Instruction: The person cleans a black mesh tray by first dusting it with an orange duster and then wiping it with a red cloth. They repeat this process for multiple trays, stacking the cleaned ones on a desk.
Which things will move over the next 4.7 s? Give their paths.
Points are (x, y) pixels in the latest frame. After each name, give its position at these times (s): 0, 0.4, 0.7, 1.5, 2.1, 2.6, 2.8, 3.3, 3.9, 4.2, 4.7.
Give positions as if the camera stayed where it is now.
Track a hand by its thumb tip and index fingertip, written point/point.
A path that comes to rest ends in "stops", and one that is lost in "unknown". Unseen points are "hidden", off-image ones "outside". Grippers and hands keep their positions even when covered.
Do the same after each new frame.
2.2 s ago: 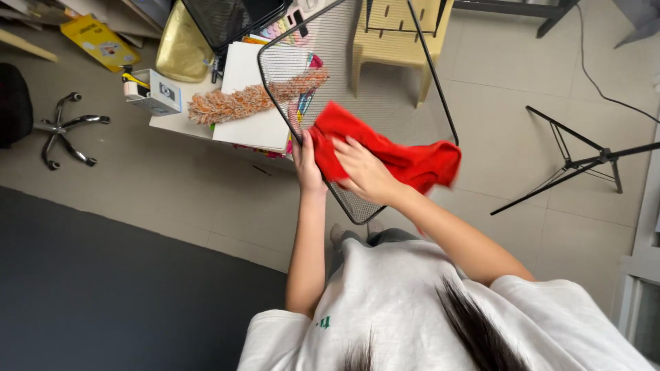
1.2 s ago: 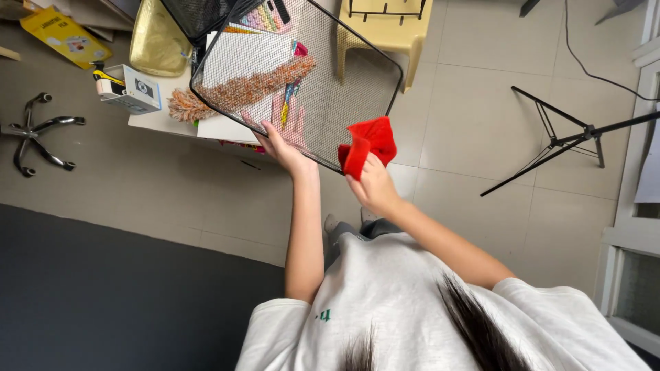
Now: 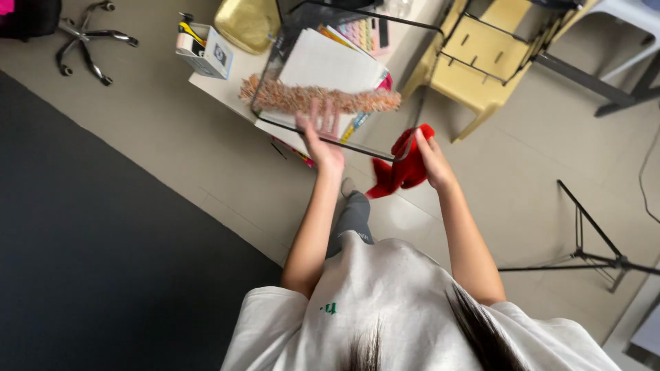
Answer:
black mesh tray: (345, 80) (375, 60) (385, 57) (313, 137) (227, 93) stops
black mesh tray: (325, 10) (325, 10) (325, 10) (325, 10) (325, 10) (325, 10) (325, 10) outside outside outside outside
red cloth: (404, 165) (432, 142) (446, 120) (390, 133) (379, 42) (356, 5) (353, 0) (345, 8) outside outside outside
orange fluffy duster: (320, 99) (320, 99) (299, 123) (199, 89) (188, 51) (196, 27) (196, 30) (151, 62) stops
left hand: (304, 118)/(295, 111) (365, 145)/(344, 104) (315, 149)/(325, 141) (236, 111)/(236, 97) (252, 83)/(245, 70) (245, 78)/(247, 69) (252, 69)/(245, 61) (263, 54)/(255, 53) (231, 10)/(232, 13) (218, 1)/outside (283, 68)/(283, 49)
right hand: (429, 126)/(412, 133) (448, 107)/(445, 105) (463, 97)/(457, 97) (385, 116)/(391, 113) (386, 26)/(387, 22) outside outside outside outside outside outside

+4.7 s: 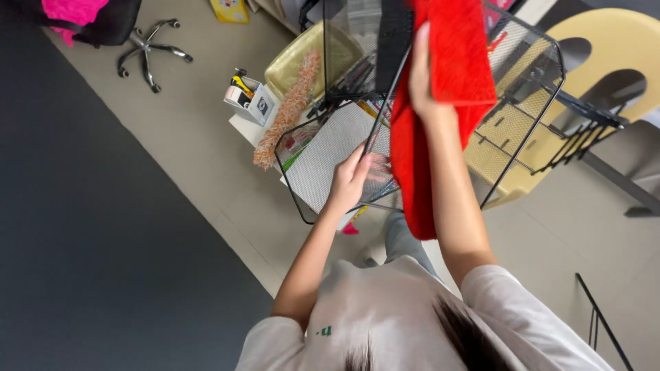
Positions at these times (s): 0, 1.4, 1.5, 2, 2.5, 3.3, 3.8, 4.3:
black mesh tray: (469, 108) (446, 198) (431, 185) (351, 134) (349, 146) (321, 88) (351, 128) (405, 172)
red cloth: (441, 98) (425, 213) (425, 216) (431, 215) (415, 214) (335, 223) (449, 220) (365, 206)
left hand: (369, 157)/(371, 138) (383, 230)/(387, 216) (369, 228)/(376, 218) (305, 224)/(322, 198) (281, 210)/(305, 191) (257, 180)/(270, 148) (258, 197)/(294, 172) (306, 216)/(327, 187)
right hand: (422, 39)/(425, 22) (426, 154)/(430, 168) (449, 164)/(452, 155) (456, 193)/(471, 173) (443, 169)/(450, 157) (366, 207)/(373, 191) (459, 198)/(469, 190) (340, 209)/(341, 176)

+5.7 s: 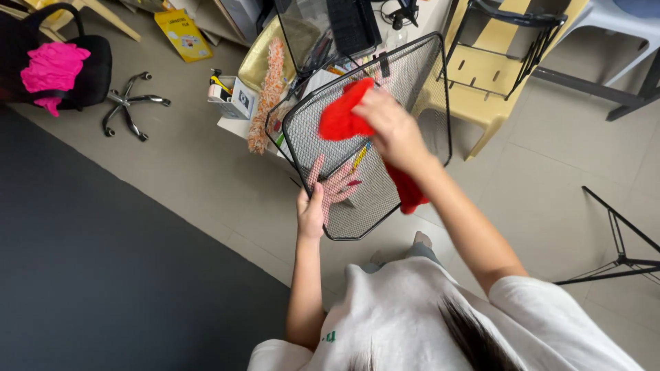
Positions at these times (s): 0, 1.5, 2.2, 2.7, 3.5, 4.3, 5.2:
black mesh tray: (366, 136) (374, 103) (371, 112) (361, 97) (402, 107) (455, 116) (429, 123)
red cloth: (366, 124) (377, 113) (412, 106) (394, 118) (470, 116) (449, 175) (466, 149)
left hand: (317, 183)/(321, 166) (313, 144)/(318, 123) (316, 143)/(325, 123) (303, 144)/(310, 122) (317, 138)/(314, 126) (394, 135)/(406, 118) (379, 148)/(394, 126)
right hand: (377, 125)/(360, 105) (351, 96)/(348, 74) (373, 90)/(381, 65) (397, 127)/(396, 94) (478, 115)/(480, 90) (418, 186)/(397, 157) (401, 171)/(388, 133)

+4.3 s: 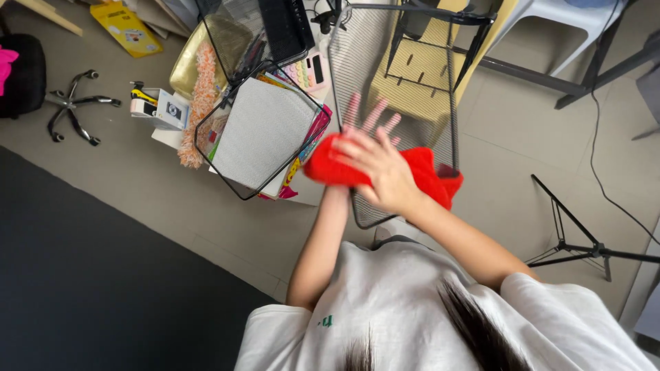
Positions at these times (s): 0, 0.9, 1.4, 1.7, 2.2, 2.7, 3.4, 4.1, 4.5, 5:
black mesh tray: (397, 111) (369, 119) (351, 117) (291, 110) (363, 103) (291, 110) (284, 122) (275, 119) (285, 126) (264, 117)
red cloth: (387, 170) (403, 144) (422, 108) (405, 114) (380, 132) (381, 109) (371, 122) (359, 155) (368, 151) (349, 154)
left hand: (339, 133)/(352, 115) (323, 147)/(339, 123) (306, 160)/(314, 124) (265, 166)/(256, 135) (374, 159)/(372, 133) (317, 168)/(331, 141) (335, 166)/(332, 147) (295, 134)/(287, 123) (258, 172)/(238, 163) (225, 164)/(215, 155)
right hand: (359, 183)/(336, 156) (345, 169)/(326, 132) (409, 55)/(412, 40) (403, 112)/(400, 112) (386, 95)/(371, 104) (393, 80)/(378, 83) (387, 89)/(381, 92) (345, 115)/(364, 111) (368, 122)/(371, 127) (355, 120)/(346, 112)

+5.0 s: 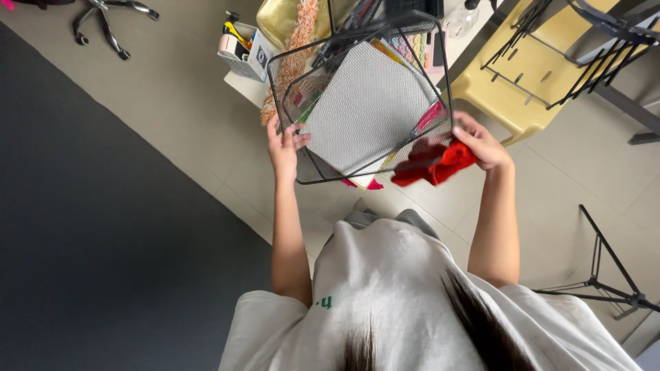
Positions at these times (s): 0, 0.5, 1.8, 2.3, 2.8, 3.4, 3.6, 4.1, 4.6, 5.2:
black mesh tray: (361, 100) (370, 144) (377, 102) (364, 69) stops
black mesh tray: (379, 15) (379, 15) (379, 15) (379, 15) (379, 15) (379, 15) (379, 15) outside outside outside
red cloth: (435, 163) (465, 128) (423, 170) (445, 156) (439, 129) (493, 92) (511, 87) (523, 31) (544, 12) (523, 12)
left hand: (288, 130)/(279, 116) (320, 83)/(328, 60) (385, 163)/(393, 144) (400, 160)/(397, 137) (455, 96)/(450, 98) outside outside outside outside outside
right hand: (459, 128)/(448, 114) (446, 95)/(431, 98) (423, 130)/(417, 141) (438, 148)/(436, 123) (489, 117)/(488, 108) (506, 92)/(490, 82) (521, 52)/(506, 40) (521, 11)/outside outside (457, 26)/(454, 2)

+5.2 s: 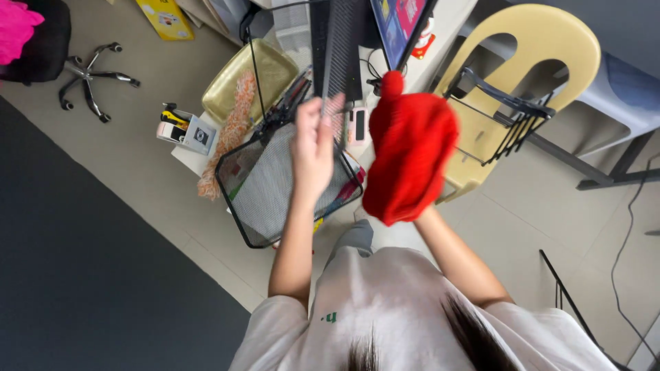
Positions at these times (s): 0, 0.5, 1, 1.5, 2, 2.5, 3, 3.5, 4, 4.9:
black mesh tray: (332, 72) (385, 245) (347, 271) (339, 298) (313, 321) (311, 296) (303, 226) (268, 203) (359, 255) (256, 258)
red cloth: (407, 153) (410, 190) (378, 226) (407, 240) (390, 223) (397, 227) (389, 247) (378, 240) (344, 242) (360, 239)
left hand: (327, 119)/(325, 102) (359, 256)/(359, 234) (330, 274)/(332, 256) (315, 274)/(324, 276) (286, 267)/(301, 268) (269, 249)/(284, 258) (262, 206)/(278, 204) (247, 200)/(270, 184) (322, 230)/(334, 212) (232, 212)/(259, 212)
right hand: (357, 161)/(353, 142) (433, 131)/(412, 114) (389, 172)/(380, 154) (415, 189)/(413, 201) (397, 177)/(395, 178) (423, 195)/(404, 192) (423, 228)/(414, 217) (378, 240)/(376, 233) (334, 208)/(336, 176) (384, 195)/(398, 159)

